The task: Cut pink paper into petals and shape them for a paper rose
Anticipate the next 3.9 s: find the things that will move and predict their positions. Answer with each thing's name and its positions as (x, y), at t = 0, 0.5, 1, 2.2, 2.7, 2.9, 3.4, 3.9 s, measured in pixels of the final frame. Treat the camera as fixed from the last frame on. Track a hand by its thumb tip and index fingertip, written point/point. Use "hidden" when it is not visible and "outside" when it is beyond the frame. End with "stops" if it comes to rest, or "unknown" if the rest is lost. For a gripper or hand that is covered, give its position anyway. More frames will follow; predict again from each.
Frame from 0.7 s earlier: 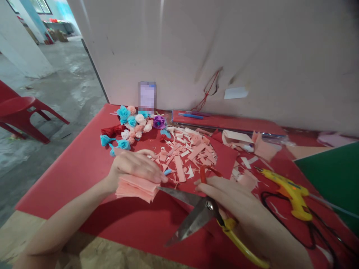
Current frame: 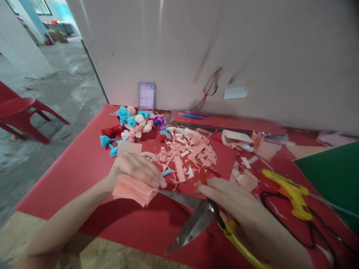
scissors with yellow and red handles: (212, 208) (205, 210) (211, 217) (204, 211) (202, 215) (205, 208) (212, 188) (202, 172)
stack of pink paper petals: (135, 189) (135, 189) (149, 195) (163, 186) (161, 182) (161, 186) (166, 193) (167, 189)
left hand: (140, 191)/(161, 190) (142, 189)/(159, 192) (153, 186)/(172, 196) (166, 194)/(171, 199) (162, 191)/(167, 194) (162, 193)/(168, 194) (168, 187)/(178, 189) (166, 174)/(176, 180)
right hand: (223, 201)/(196, 195) (221, 203)/(192, 196) (219, 216)/(194, 204) (196, 217)/(188, 217) (191, 218)/(192, 230) unknown

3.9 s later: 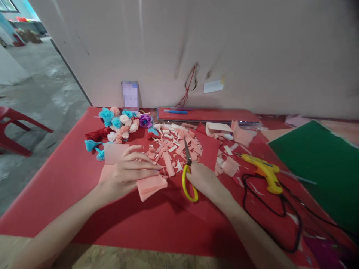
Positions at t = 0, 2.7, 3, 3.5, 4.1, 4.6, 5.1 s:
stack of pink paper petals: (151, 185) (190, 176) (188, 197) (181, 201) (190, 206) (190, 223) (189, 212)
right hand: (189, 169)/(187, 171) (188, 182)/(191, 185) (185, 195)/(188, 203) (187, 192)/(181, 199) (185, 198)/(186, 205) (183, 213)/(196, 223) (183, 208)/(199, 217)

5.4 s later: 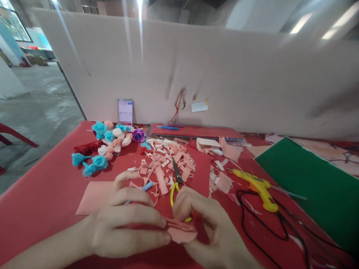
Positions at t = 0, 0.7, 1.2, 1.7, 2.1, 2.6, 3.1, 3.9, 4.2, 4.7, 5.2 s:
stack of pink paper petals: (180, 231) (178, 225) (175, 227) (174, 219) (178, 208) (173, 198) (172, 197) (163, 196) (167, 197) (162, 198) (168, 205)
left hand: (157, 227)/(167, 237) (161, 216)/(165, 218) (163, 217)/(168, 212) (159, 211)/(171, 211) (157, 201)/(174, 194) (157, 199)/(171, 196) (161, 199)/(174, 195) (159, 185)/(147, 209) (151, 187)/(167, 176) (157, 191)/(164, 196) (166, 204)/(172, 201)
right hand: (178, 227)/(188, 234) (175, 214)/(183, 229) (175, 215)/(178, 232) (179, 209)/(179, 219) (175, 205)/(182, 210) (168, 204)/(177, 206) (168, 203)/(179, 210) (169, 198)/(178, 206) (172, 195)/(180, 200) (170, 185)/(170, 196) (169, 204)/(168, 209)

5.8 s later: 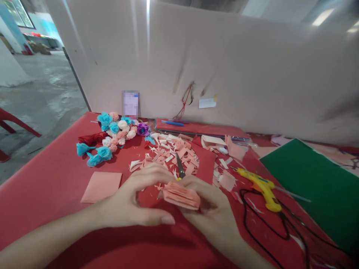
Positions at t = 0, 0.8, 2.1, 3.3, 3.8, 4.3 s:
stack of pink paper petals: (181, 197) (171, 195) (172, 186) (152, 209) stops
left hand: (178, 218)/(183, 194) (177, 199)/(190, 198) (170, 187)/(186, 192) (156, 208)/(164, 211) (159, 203)/(164, 220) (160, 205)/(166, 221)
right hand: (174, 198)/(175, 205) (168, 201)/(169, 210) (165, 197)/(163, 195) (155, 208)/(158, 211) (155, 207)/(161, 210) (158, 207)/(163, 213)

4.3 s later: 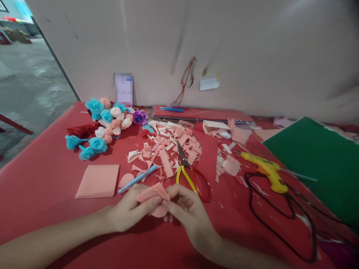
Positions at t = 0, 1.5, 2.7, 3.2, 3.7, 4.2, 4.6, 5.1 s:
stack of pink paper petals: (154, 199) (153, 198) (162, 209) (163, 205) (164, 205) (164, 207) (167, 214) (165, 214)
left hand: (163, 197)/(171, 213) (161, 195)/(149, 214) (158, 199)/(170, 190) (156, 195)/(160, 187) (160, 204)/(162, 222) (158, 203)/(158, 224) (162, 206)/(156, 225) (164, 213)/(153, 225)
right hand: (161, 199)/(167, 205) (189, 179)/(187, 170) (164, 201)/(159, 201) (164, 199)/(161, 201) (163, 201)/(167, 205) (161, 208)/(168, 207) (167, 203)/(170, 210) (166, 202)/(163, 209)

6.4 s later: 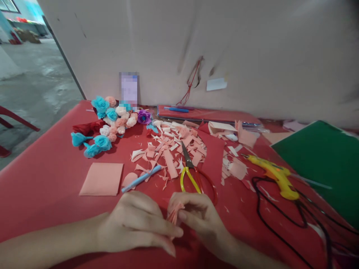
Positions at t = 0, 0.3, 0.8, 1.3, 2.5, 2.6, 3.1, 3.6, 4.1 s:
scissors with yellow and red handles: (189, 165) (189, 165) (189, 165) (189, 165) (190, 165) (192, 166) (208, 169) (201, 191) (201, 200)
stack of pink paper petals: (174, 215) (176, 209) (173, 222) (174, 223) (159, 185) (159, 186) (158, 185) (158, 191) (162, 195)
left hand: (174, 252)/(185, 238) (175, 244)/(180, 232) (177, 238)/(158, 232) (172, 221)/(160, 228) (162, 185)/(147, 207) (161, 185)/(148, 207) (159, 182)/(152, 206) (158, 188)/(159, 208) (157, 192)/(165, 213)
right hand: (174, 211)/(171, 222) (177, 204)/(175, 219) (175, 212)/(169, 229) (179, 211)/(171, 225) (199, 185)/(195, 168) (201, 185)/(197, 166) (206, 185)/(199, 162) (213, 191)/(198, 178) (216, 194)/(196, 187)

